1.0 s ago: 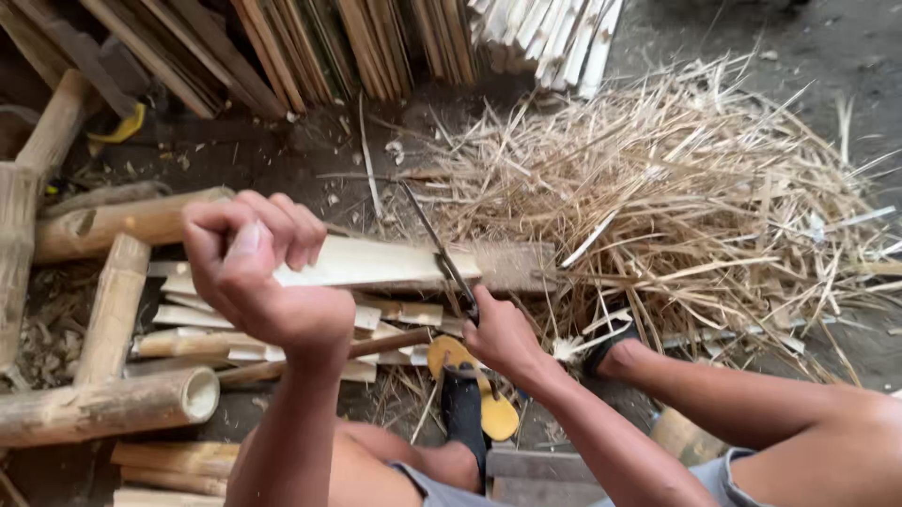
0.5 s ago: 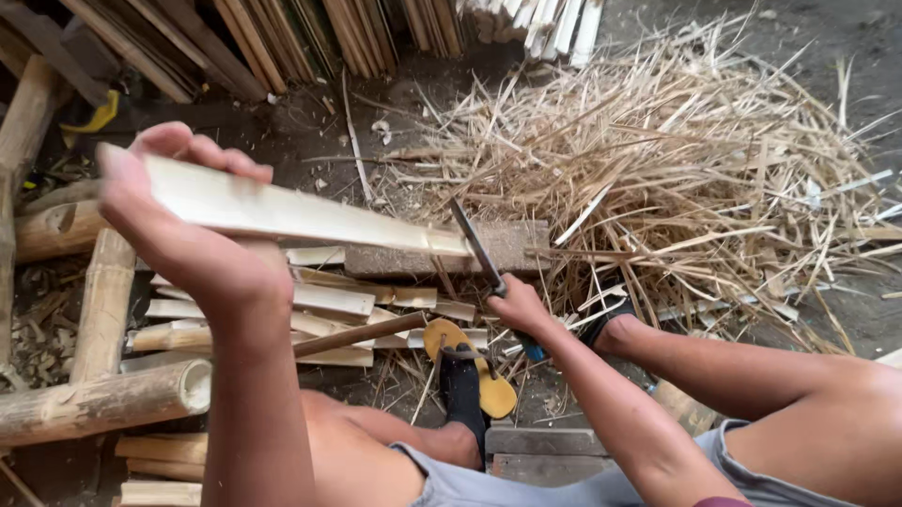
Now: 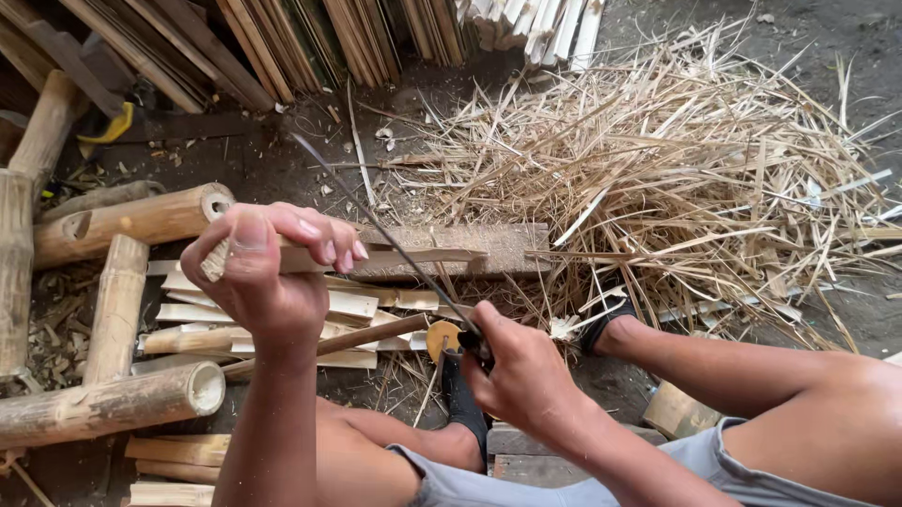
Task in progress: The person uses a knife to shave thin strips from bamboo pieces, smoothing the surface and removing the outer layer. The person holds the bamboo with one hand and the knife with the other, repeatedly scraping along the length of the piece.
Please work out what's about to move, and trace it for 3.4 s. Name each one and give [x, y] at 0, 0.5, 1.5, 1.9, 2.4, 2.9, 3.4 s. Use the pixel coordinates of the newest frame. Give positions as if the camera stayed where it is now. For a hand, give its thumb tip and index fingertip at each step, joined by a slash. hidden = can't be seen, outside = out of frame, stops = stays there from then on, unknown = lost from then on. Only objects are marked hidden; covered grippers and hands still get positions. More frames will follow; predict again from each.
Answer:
pale split bamboo slat: [369, 255] [341, 253] [320, 239] [303, 234] [297, 236] [309, 234] [347, 213]
long dark-bladed knife: [402, 253] [456, 259] [494, 273] [373, 227] [443, 277] [450, 276] [473, 263]
left hand: [250, 224]/[305, 251] [193, 214]/[257, 240] [133, 190]/[202, 209] [158, 187]/[230, 208] [114, 184]/[189, 209] [117, 171]/[192, 180] [326, 187]/[278, 177]
right hand: [470, 344]/[479, 323] [482, 329]/[486, 305] [508, 323]/[511, 305] [440, 324]/[450, 311] [462, 321]/[468, 310] [464, 315]/[472, 301] [501, 321]/[507, 305]

